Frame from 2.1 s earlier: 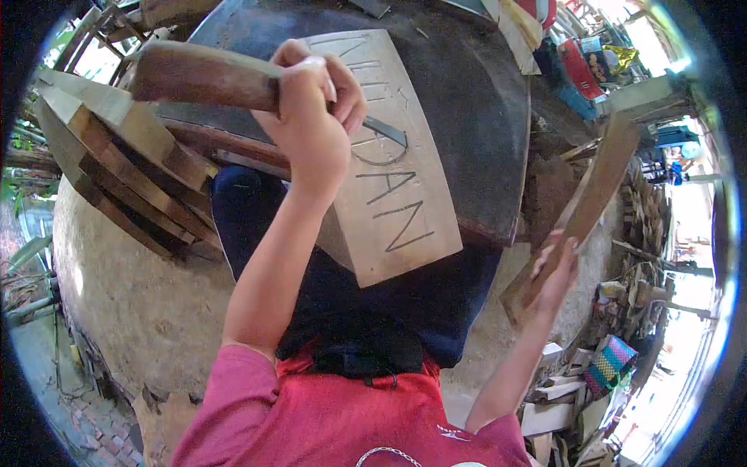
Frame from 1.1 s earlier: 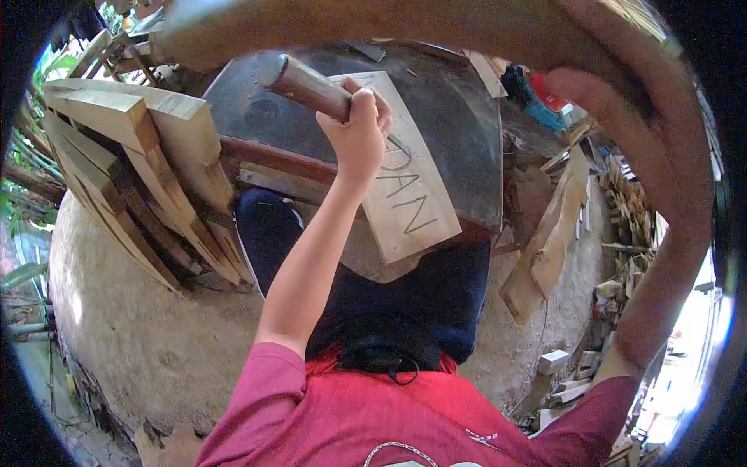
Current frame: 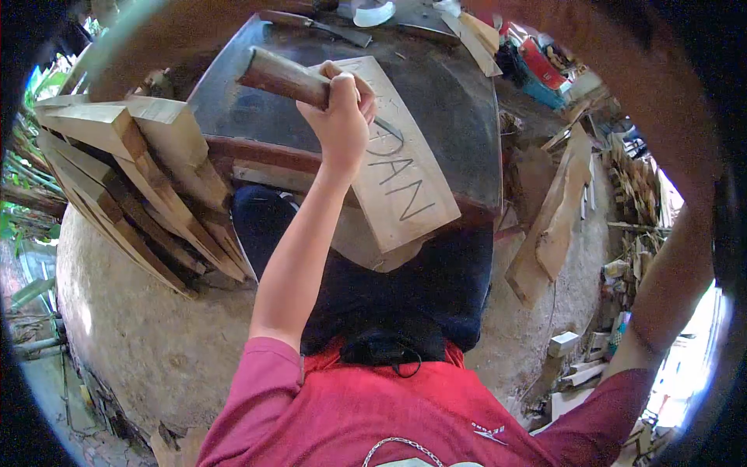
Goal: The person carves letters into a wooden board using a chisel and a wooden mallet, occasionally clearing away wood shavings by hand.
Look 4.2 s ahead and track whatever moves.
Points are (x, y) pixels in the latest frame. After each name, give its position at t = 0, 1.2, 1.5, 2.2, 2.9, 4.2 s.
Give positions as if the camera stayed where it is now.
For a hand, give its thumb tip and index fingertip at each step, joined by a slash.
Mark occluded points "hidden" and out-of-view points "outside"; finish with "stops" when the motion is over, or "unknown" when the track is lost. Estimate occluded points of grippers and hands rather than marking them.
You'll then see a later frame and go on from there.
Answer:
chisel with brown wooden handle: (315, 91) (322, 114) (332, 116) (317, 128) (342, 117) (347, 97)
long wooden mallet stick: (502, 9) (503, 135) (477, 128) (424, 73) (466, 134) (459, 128)
left hand: (352, 75)/(342, 97) (358, 89)/(351, 110) (361, 92)/(359, 110) (341, 113)/(340, 121) (323, 89)/(331, 108) (327, 66)/(333, 92)
right hand: (522, 68)/outside (495, 174)/(494, 171) (471, 167)/(473, 157) (423, 71)/(420, 83) (477, 154)/(466, 154) (466, 155)/(458, 154)

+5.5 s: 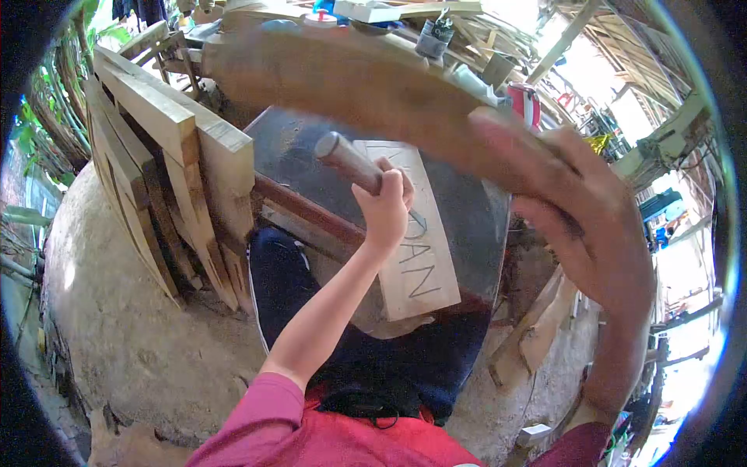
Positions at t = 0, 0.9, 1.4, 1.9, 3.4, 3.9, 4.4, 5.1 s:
chisel with brown wooden handle: (368, 176) (370, 180) (367, 213) (381, 212) (429, 298) (428, 305) (431, 304) (437, 296)
long wooden mallet stick: (426, 105) (512, 215) (477, 231) stops
wooden board with lettering: (410, 230) (410, 230) (410, 230) (418, 230) (431, 221) stops
left hand: (397, 172)/(392, 187) (400, 175)/(393, 190) (353, 196)/(359, 206) (359, 191)/(374, 198) (437, 286)/(442, 277) (436, 290)/(442, 281) (439, 292)/(444, 282) (445, 283)/(450, 273)
right hand: (528, 209)/(492, 138) (516, 260)/(520, 235) (488, 258)/(469, 254) (494, 266)/(472, 265) (495, 266)/(473, 262) stops

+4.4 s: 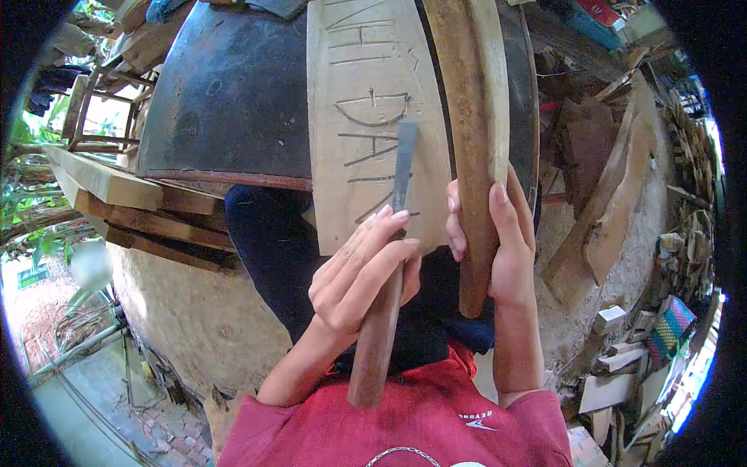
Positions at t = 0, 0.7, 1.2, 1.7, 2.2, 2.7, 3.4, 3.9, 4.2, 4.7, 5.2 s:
chisel with brown wooden handle: (386, 280) (399, 261) (407, 261) (395, 260) (410, 255) (423, 270) (449, 236) (439, 209) (443, 217) (473, 217) (589, 185)
long wooden mallet stick: (476, 117) (476, 116) (476, 115) (463, 106) (499, 110) (497, 103) stops
left hand: (407, 246)/(405, 235) (419, 225)/(417, 212) (424, 229)/(420, 209) (404, 212)/(407, 189) (431, 231)/(426, 218) (437, 231)/(432, 201) (423, 250)/(348, 132) (419, 240)/(348, 135) (418, 240)/(350, 135) (420, 247)/(349, 129) (536, 235)/(589, 137)
right hand: (506, 177)/(468, 164) (501, 175)/(468, 158) (502, 176)/(466, 158) (480, 184)/(475, 156) (502, 164)/(538, 128) (429, 336)/(470, 253) (454, 297)/(476, 239) (451, 269)/(465, 207) (455, 279)/(471, 219) (487, 285)/(514, 225) (632, 223)/(643, 195)

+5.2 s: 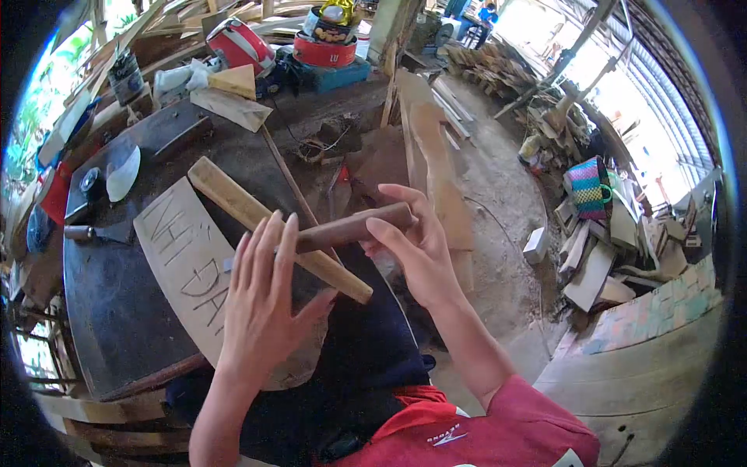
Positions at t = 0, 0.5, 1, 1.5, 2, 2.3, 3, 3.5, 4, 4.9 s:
chisel with brown wooden handle: (324, 236) (301, 217) (272, 201) (270, 205) stops
long wooden mallet stick: (278, 230) (278, 230) (278, 230) (278, 230) (278, 230) (278, 230) (278, 230) (256, 207) (357, 195) (419, 182)
left hand: (324, 291)/(290, 218) (332, 218)/(327, 176) (290, 186)/(284, 160) (289, 187)/(283, 166) (289, 189)/(283, 170) (289, 190)/(282, 168) (288, 188)/(282, 170) (293, 192)/(283, 178) (293, 191)/(283, 179) (298, 188)/(286, 180)
right hand: (376, 222)/(385, 190) (400, 178)/(386, 164) (329, 193)/(338, 173) (318, 205)/(331, 181) (319, 211)/(326, 187) (326, 211)/(332, 189) (316, 215)/(332, 187) (296, 254)/(300, 223) (360, 189)/(354, 184) (432, 186)/(414, 178)

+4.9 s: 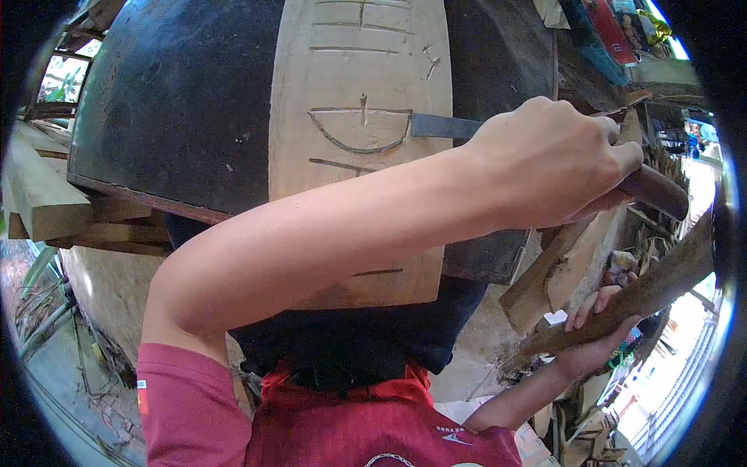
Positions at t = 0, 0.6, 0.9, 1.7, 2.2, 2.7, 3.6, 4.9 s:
chisel with brown wooden handle: (551, 146) (552, 145) (553, 145) (553, 144) (544, 144) (539, 143) (538, 145) (136, 21)
long wooden mallet stick: (636, 301) (631, 287) (629, 281) (632, 289) (629, 307) (625, 290) (615, 275) (589, 290)
left hand: (619, 203)/(604, 162) (617, 200)/(604, 159) (616, 199)/(605, 159) (618, 201)/(614, 155) (603, 196)/(602, 155) (602, 191)/(597, 150) (596, 188)/(593, 147) unknown
right hand: (637, 317)/(628, 274) (630, 305)/(622, 266) (626, 300)/(618, 267) (632, 307)/(611, 281) (632, 315)/(612, 294) (626, 306)/(603, 296) (612, 299)/(593, 289) (581, 303)/(550, 302)

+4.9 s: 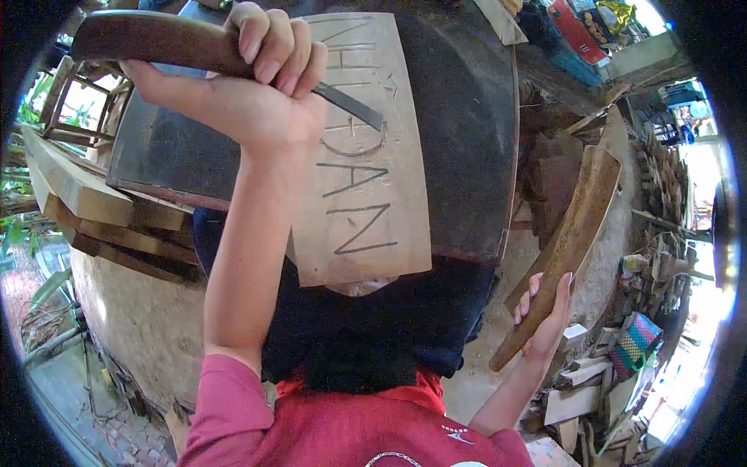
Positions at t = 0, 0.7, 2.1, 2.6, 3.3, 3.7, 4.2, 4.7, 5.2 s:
chisel with brown wooden handle: (233, 55) (229, 90) (234, 77) (230, 73) (219, 74) (229, 58) (250, 61) (244, 84) (239, 84)
long wooden mallet stick: (568, 249) (560, 243) (553, 239) (552, 235) (553, 224) hidden hidden hidden hidden
left hand: (116, 69)/(241, 56) (122, 140)/(243, 93) (125, 127)/(251, 87) (129, 125)/(257, 81) (127, 121)/(252, 85) (163, 98)/(295, 81) (171, 96)/(284, 67) (148, 107)/(281, 81) (145, 112)/(277, 84)
right hand: (573, 274)/(544, 282) (565, 266)/(537, 279) (557, 262)/(533, 272) (556, 263)/(534, 269) (558, 254)/(544, 251) unknown

